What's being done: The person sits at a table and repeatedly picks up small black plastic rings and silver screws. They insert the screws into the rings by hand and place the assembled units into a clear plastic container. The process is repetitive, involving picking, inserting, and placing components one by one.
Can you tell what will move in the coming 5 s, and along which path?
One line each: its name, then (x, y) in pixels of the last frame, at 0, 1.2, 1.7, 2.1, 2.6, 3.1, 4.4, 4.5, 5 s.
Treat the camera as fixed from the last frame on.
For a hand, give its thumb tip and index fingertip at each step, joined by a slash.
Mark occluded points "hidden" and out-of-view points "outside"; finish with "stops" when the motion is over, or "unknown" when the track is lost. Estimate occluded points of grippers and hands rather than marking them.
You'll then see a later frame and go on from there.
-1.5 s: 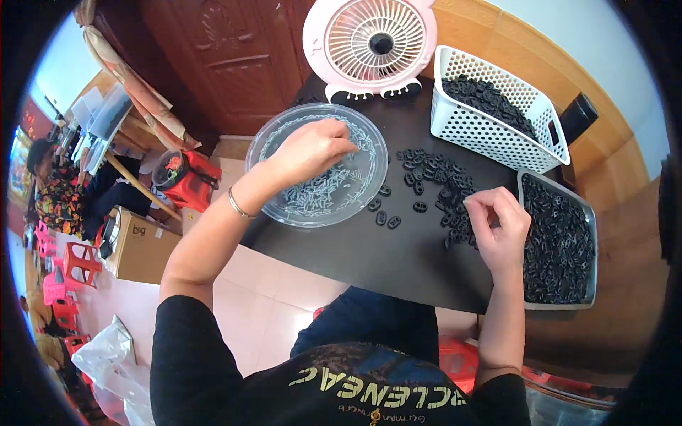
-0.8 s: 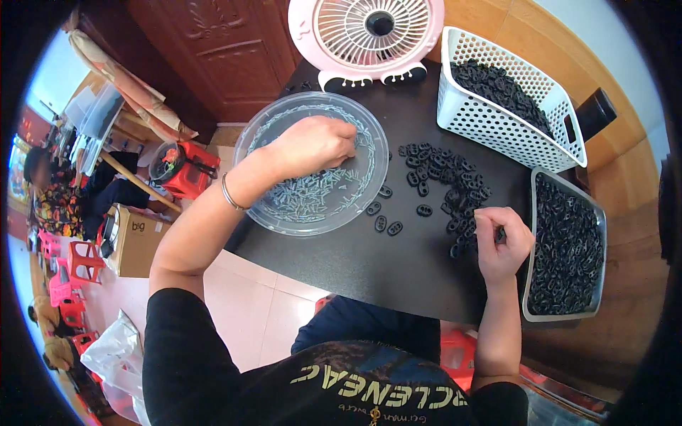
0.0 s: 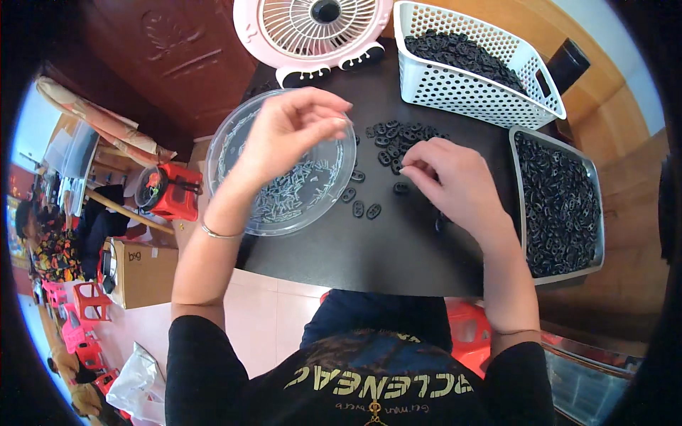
small silver screw: (350, 121) (393, 164) (394, 162) (396, 164) stops
left hand: (339, 121)/(345, 111) (384, 164)/(391, 157) (385, 166)/(387, 154) (387, 168)/(387, 155) (387, 169)/(387, 157) (389, 177)/(391, 164) (390, 163)/(389, 172) (390, 164)/(389, 174) (390, 170)/(388, 172)
right hand: (415, 171)/(419, 166) (420, 175)/(414, 165) (412, 175)/(405, 155) (409, 174)/(410, 162) (406, 175)/(409, 167) (407, 178)/(408, 171) (413, 172)/(409, 163) unknown

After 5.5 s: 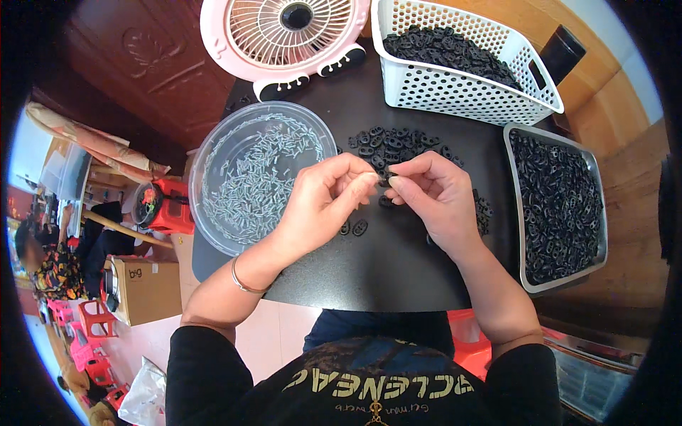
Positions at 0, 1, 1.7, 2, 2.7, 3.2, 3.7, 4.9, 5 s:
black oval plastic ring: (388, 176) (384, 183) (388, 176) (408, 160) (412, 155) (417, 152) (418, 148) (398, 169) (388, 175)
small silver screw: (383, 177) (381, 185) (382, 176) (389, 171) (404, 161) (413, 154) hidden hidden hidden
left hand: (370, 178)/(370, 182) (370, 188)/(368, 188) (367, 180)/(366, 183) (368, 186)/(362, 191) (340, 146)/(369, 171) (353, 161)/(359, 172) (373, 182)/(385, 170) (364, 172)/(366, 161) (363, 173)/(364, 161)
right hand: (398, 181)/(395, 171) (393, 187)/(390, 178) (399, 178)/(394, 167) (414, 165)/(404, 153) (421, 155)/(411, 144) (425, 154)/(416, 142) (426, 147)/(419, 137) (407, 171)/(400, 161) (401, 178)/(395, 166)

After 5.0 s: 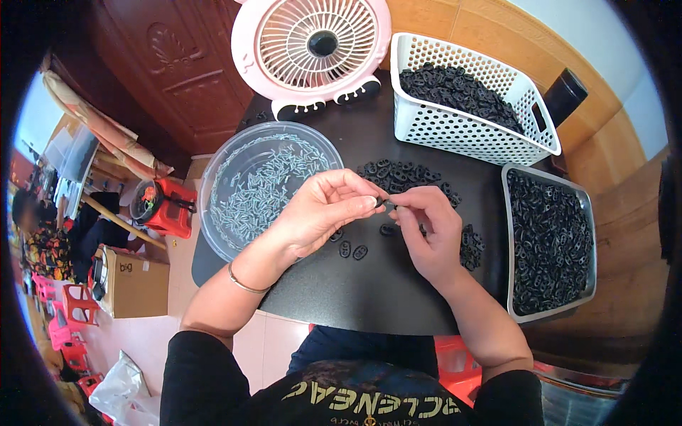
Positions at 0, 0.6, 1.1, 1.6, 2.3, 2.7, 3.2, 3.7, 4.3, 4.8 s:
black oval plastic ring: (379, 201) (368, 193) (377, 200) (381, 199) (386, 204) (388, 206) (389, 201) (388, 203) (385, 211) (386, 210)
left hand: (370, 201)/(372, 190) (363, 194)/(368, 183) (371, 202)/(377, 187) (374, 206)/(379, 188) (379, 211)/(385, 194) (381, 213)/(388, 196) (379, 206)/(388, 191) (375, 200)/(381, 193) (375, 204)/(381, 202) (376, 203)/(382, 201)
right hand: (403, 208)/(399, 197) (400, 210)/(401, 198) (399, 212)/(399, 197) (398, 213)/(398, 200) (397, 212)/(398, 199) (396, 214)/(399, 203) (397, 211)/(400, 202) (390, 219)/(394, 191) (386, 226)/(390, 203) (383, 225)/(390, 202)

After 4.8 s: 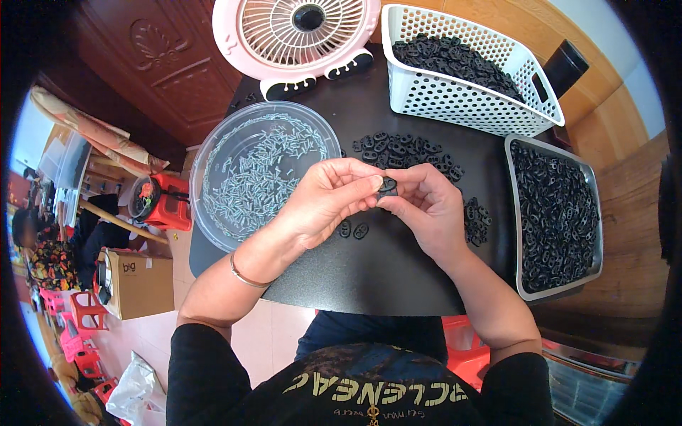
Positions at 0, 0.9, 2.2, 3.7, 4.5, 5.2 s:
black oval plastic ring: (388, 187) (390, 190) (392, 190) (517, 2) hidden hidden
black oval plastic ring: (386, 185) (388, 189) (389, 189) (517, 2) hidden hidden
left hand: (374, 178)/(381, 177) (377, 182)/(373, 166) (379, 186)/(379, 169) (298, 143)/(298, 137) (305, 149)/(309, 142) (305, 152)/(307, 148)
right hand: (383, 202)/(390, 177) (383, 204)/(387, 176) (385, 205)/(388, 177) (521, 10)/outside (468, 202)/(467, 187) (441, 228)/(438, 216)

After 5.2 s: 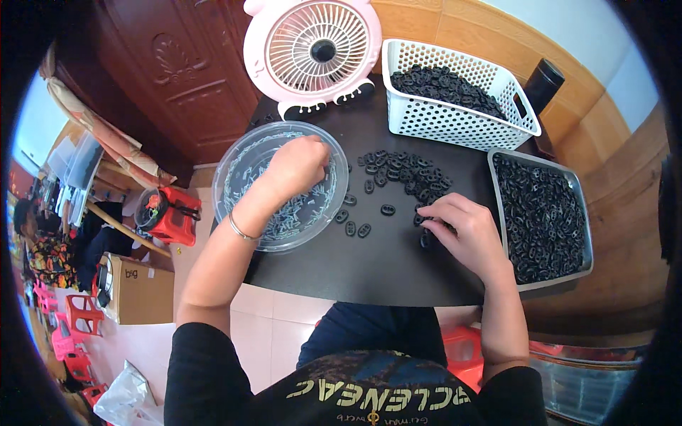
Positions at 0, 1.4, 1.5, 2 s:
small silver screw: hidden (389, 179) (392, 178) (366, 155)
left hand: (316, 164)/(319, 161) (378, 169)/(368, 166) (382, 171)/(372, 167) (361, 159)/(362, 150)
right hand: (432, 224)/(429, 213) (408, 215)/(403, 203) (403, 214)/(398, 202) (395, 209)/(393, 198)

